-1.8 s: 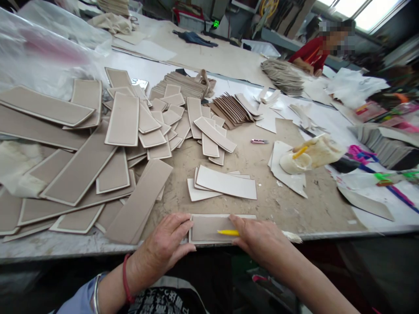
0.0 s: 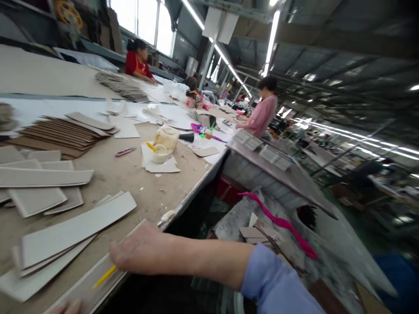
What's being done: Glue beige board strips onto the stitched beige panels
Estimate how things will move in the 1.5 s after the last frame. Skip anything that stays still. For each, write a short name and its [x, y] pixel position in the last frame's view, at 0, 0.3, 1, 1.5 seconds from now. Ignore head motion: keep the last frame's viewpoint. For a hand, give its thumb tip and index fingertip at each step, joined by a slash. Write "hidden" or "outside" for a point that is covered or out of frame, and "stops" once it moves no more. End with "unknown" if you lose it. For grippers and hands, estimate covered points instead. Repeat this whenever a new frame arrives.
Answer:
yellow-handled glue brush: [111, 273] [145, 272] [157, 259] [160, 259]
beige board strip: [95, 281] [111, 270] stops
pale beige panel: [95, 281] [111, 270] stops
right hand: [127, 255]/[122, 261] [145, 261]/[136, 258] [154, 248]/[143, 243] [155, 252]/[143, 247]

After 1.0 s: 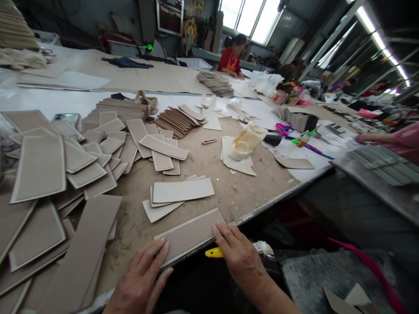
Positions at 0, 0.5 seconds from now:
left hand: [166, 268]/[171, 245] [157, 243]/[159, 229]

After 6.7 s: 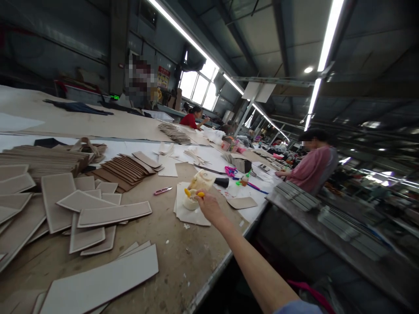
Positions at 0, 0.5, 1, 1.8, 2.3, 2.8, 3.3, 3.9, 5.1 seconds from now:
yellow-handled glue brush: [196, 194] [215, 193] [223, 234] outside [205, 297] [208, 312] outside outside outside
pale beige panel: [101, 283] [101, 283] [101, 283] [101, 283] [101, 283] [118, 275] outside outside outside
right hand: [195, 194]/[196, 195] [212, 187]/[212, 187] [226, 228]/[227, 229] outside [206, 292]/[206, 283] unknown

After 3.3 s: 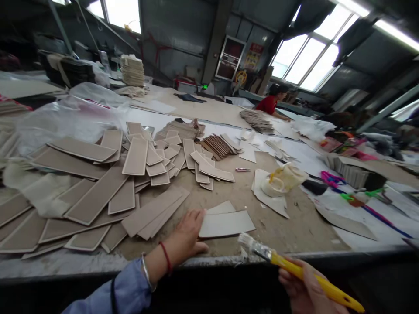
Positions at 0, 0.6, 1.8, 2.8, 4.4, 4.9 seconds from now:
yellow-handled glue brush: [295, 270] [239, 230] [230, 228] [278, 238] hidden [169, 201]
pale beige panel: [227, 224] [225, 221] [221, 221] [218, 227] [207, 245] [195, 246]
left hand: [204, 248]/[206, 213] [197, 236]/[199, 216] [197, 237]/[197, 215] [194, 244]/[195, 219] [180, 265]/[188, 237] [184, 271]/[181, 237]
right hand: [302, 269]/[292, 260] [242, 227]/[239, 227] [232, 226]/[230, 224] [280, 243]/[282, 237] unknown

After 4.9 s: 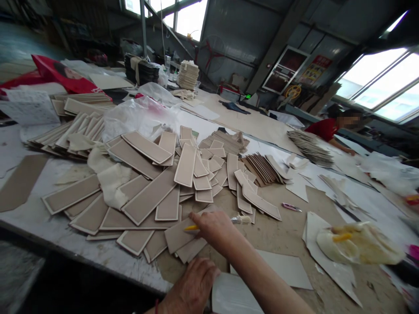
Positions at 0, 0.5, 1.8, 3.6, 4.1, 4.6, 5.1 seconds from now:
yellow-handled glue brush: [213, 224] outside outside outside outside outside outside
beige board strip: [190, 230] [244, 283] [247, 302] [252, 302] [256, 307] stops
pale beige panel: [236, 295] [240, 308] [246, 301] [249, 300] [253, 306] stops
left hand: outside/[222, 276] [211, 312]/[222, 273] [213, 312]/[221, 294] unknown
right hand: [199, 232]/[194, 219] [273, 304]/[258, 265] outside/[249, 283] outside/[276, 296] outside outside outside

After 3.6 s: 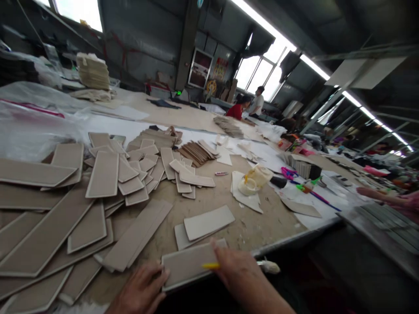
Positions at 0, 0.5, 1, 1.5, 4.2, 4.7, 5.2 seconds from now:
yellow-handled glue brush: [236, 266] [238, 266] [228, 271] [223, 265] [233, 282] [241, 266] [247, 253]
beige board strip: [193, 263] [195, 265] [194, 266] [196, 266] [206, 281] [207, 270] [208, 260]
pale beige panel: [193, 263] [195, 265] [194, 266] [196, 266] [206, 281] [207, 270] [208, 260]
right hand: [220, 266]/[210, 245] [236, 264]/[228, 259] [219, 268]/[225, 266] [218, 267]/[224, 266] [216, 271]/[206, 280] unknown

